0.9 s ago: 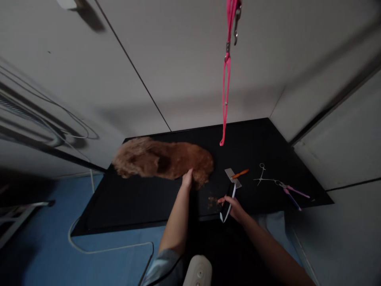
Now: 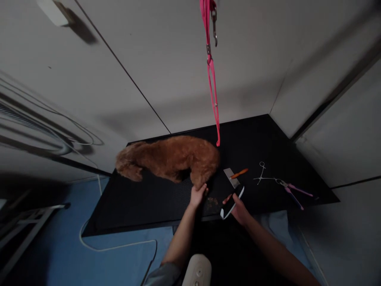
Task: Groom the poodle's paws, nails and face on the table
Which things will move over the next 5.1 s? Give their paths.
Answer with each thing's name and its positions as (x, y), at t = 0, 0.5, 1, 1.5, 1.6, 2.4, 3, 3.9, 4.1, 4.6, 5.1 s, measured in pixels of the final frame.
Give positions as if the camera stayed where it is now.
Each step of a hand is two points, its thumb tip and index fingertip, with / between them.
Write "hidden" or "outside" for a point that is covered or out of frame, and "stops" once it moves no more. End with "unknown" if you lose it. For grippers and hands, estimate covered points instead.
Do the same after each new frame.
white and black electric clipper: (232, 202) (243, 189) (229, 183) (221, 180) (221, 178) (235, 195) (220, 190) (234, 193) (232, 193) (234, 192) (232, 200)
left hand: (206, 182)/(204, 185) (201, 173)/(201, 182) (198, 176)/(199, 182) (197, 176)/(199, 181) (198, 176)/(199, 181) (195, 174)/(196, 180) stops
right hand: (232, 193)/(229, 199) (237, 191)/(237, 184) (218, 189)/(217, 185) (209, 187)/(215, 188) (209, 186)/(214, 187) (222, 201)/(223, 190) (211, 197)/(210, 189) (233, 189)/(230, 188) (233, 189)/(230, 190) (232, 188)/(230, 191) (224, 202)/(224, 193)

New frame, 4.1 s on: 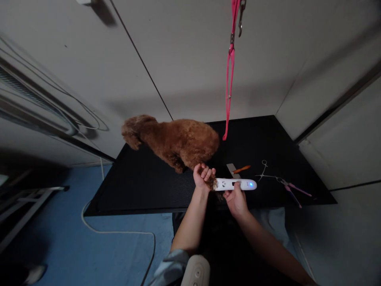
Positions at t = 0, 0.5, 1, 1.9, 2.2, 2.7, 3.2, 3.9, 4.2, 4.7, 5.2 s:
white and black electric clipper: (235, 184) (237, 184) (236, 189) (225, 173) (228, 169) (230, 180) (235, 182) (232, 181) (237, 185) (235, 183) (234, 177)
left hand: (201, 163)/(202, 169) (201, 163)/(203, 169) (201, 163)/(202, 168) (200, 162)/(204, 168) (199, 161)/(204, 167) (197, 162)/(204, 168) (197, 163)/(204, 173) (197, 164)/(204, 175) (196, 164)/(203, 176) (196, 164)/(202, 177) (198, 164)/(204, 174)
right hand: (237, 180)/(233, 182) (236, 180)/(233, 182) (228, 190)/(228, 182) (216, 181)/(213, 175) (218, 177)/(215, 173) (220, 186)/(217, 178) (223, 187)/(226, 178) (222, 189)/(223, 179) (226, 186)/(230, 180) (224, 185)/(229, 177) (221, 180)/(225, 183)

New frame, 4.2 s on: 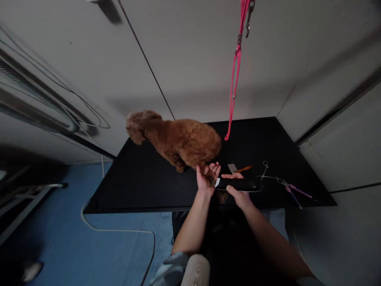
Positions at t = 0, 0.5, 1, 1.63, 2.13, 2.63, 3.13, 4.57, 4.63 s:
white and black electric clipper: (239, 184) (237, 182) (236, 177) (235, 186) (235, 191) (223, 159) (244, 177) (258, 207) (258, 206)
brown poodle: (178, 140) (180, 140) (180, 142) (180, 141) (179, 141) (176, 147) hidden (181, 154) (181, 153)
left hand: (198, 163)/(205, 175) (199, 163)/(204, 176) (200, 163)/(206, 173) (199, 163)/(204, 173) (199, 163)/(203, 174) (189, 189)/(187, 188) unknown
right hand: (228, 185)/(232, 179) (226, 184)/(231, 177) (223, 179)/(227, 182) (225, 190)/(228, 181) (225, 197)/(226, 187) (223, 156)/(218, 161) (242, 172)/(238, 174) (249, 210)/(252, 198) (249, 208)/(251, 196)

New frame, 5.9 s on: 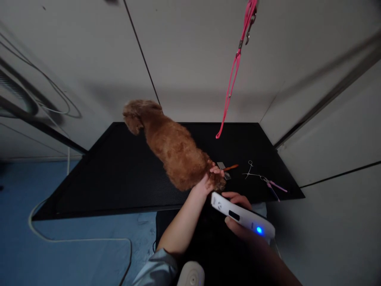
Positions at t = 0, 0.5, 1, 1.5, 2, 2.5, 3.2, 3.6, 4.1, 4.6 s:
white and black electric clipper: (242, 216) (237, 215) (229, 220) (236, 211) (245, 213) (240, 200) (243, 204) (240, 197) (244, 201) (237, 202)
left hand: (210, 162)/(212, 165) (211, 161)/(212, 165) (209, 161)/(211, 164) (208, 160)/(214, 165) (211, 165)/(213, 165) (209, 163)/(217, 163) (215, 169)/(224, 174) (216, 169)/(224, 174) (215, 166)/(225, 168) (213, 165)/(224, 166)
right hand: (226, 214)/(230, 203) (224, 213)/(223, 203) (224, 212)/(216, 204) (228, 216)/(222, 203) (228, 205)/(232, 195) (231, 201)/(231, 192) (231, 201)/(231, 192) (229, 198)/(228, 188) (229, 196)/(233, 189) (226, 197)/(232, 189)

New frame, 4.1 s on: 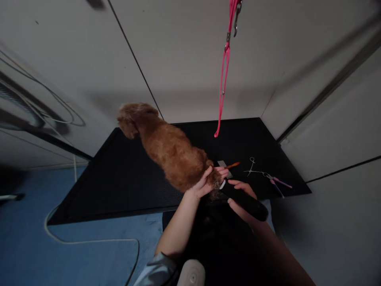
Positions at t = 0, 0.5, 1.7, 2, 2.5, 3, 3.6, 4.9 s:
white and black electric clipper: (244, 201) (236, 203) (237, 208) (232, 211) (242, 205) (238, 203) (240, 205) (240, 196)
left hand: (213, 166)/(224, 168) (212, 165)/(223, 166) (213, 165)/(223, 165) (215, 168)/(223, 169) (214, 169)/(224, 171) (214, 170)/(223, 172) (213, 169)/(222, 171) (203, 160)/(222, 164)
right hand: (229, 196)/(232, 189) (226, 198)/(231, 190) (225, 204)/(232, 197) (221, 205)/(225, 197) (229, 205)/(235, 194) (229, 203)/(229, 194) (229, 202)/(228, 193) (227, 194)/(229, 185)

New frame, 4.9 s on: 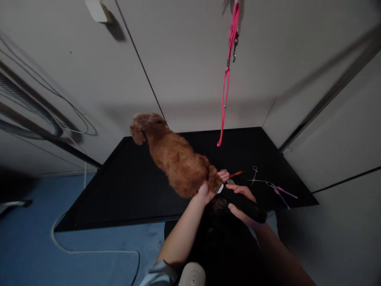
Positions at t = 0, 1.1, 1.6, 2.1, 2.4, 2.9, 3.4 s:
white and black electric clipper: (243, 204) (234, 203) (231, 216) (222, 220) (217, 218) (206, 182) (201, 182)
brown poodle: (175, 156) (175, 156) (180, 155) (183, 155) (185, 154) (194, 149) (192, 148)
left hand: (207, 167)/(225, 172) (210, 170)/(219, 169) (193, 175)/(191, 174) unknown
right hand: (230, 202)/(232, 193) (225, 202)/(229, 195) (225, 217)/(225, 213) (220, 217)/(217, 215) (211, 223)/(211, 215) (195, 188)/(197, 179) (190, 191)/(189, 182)

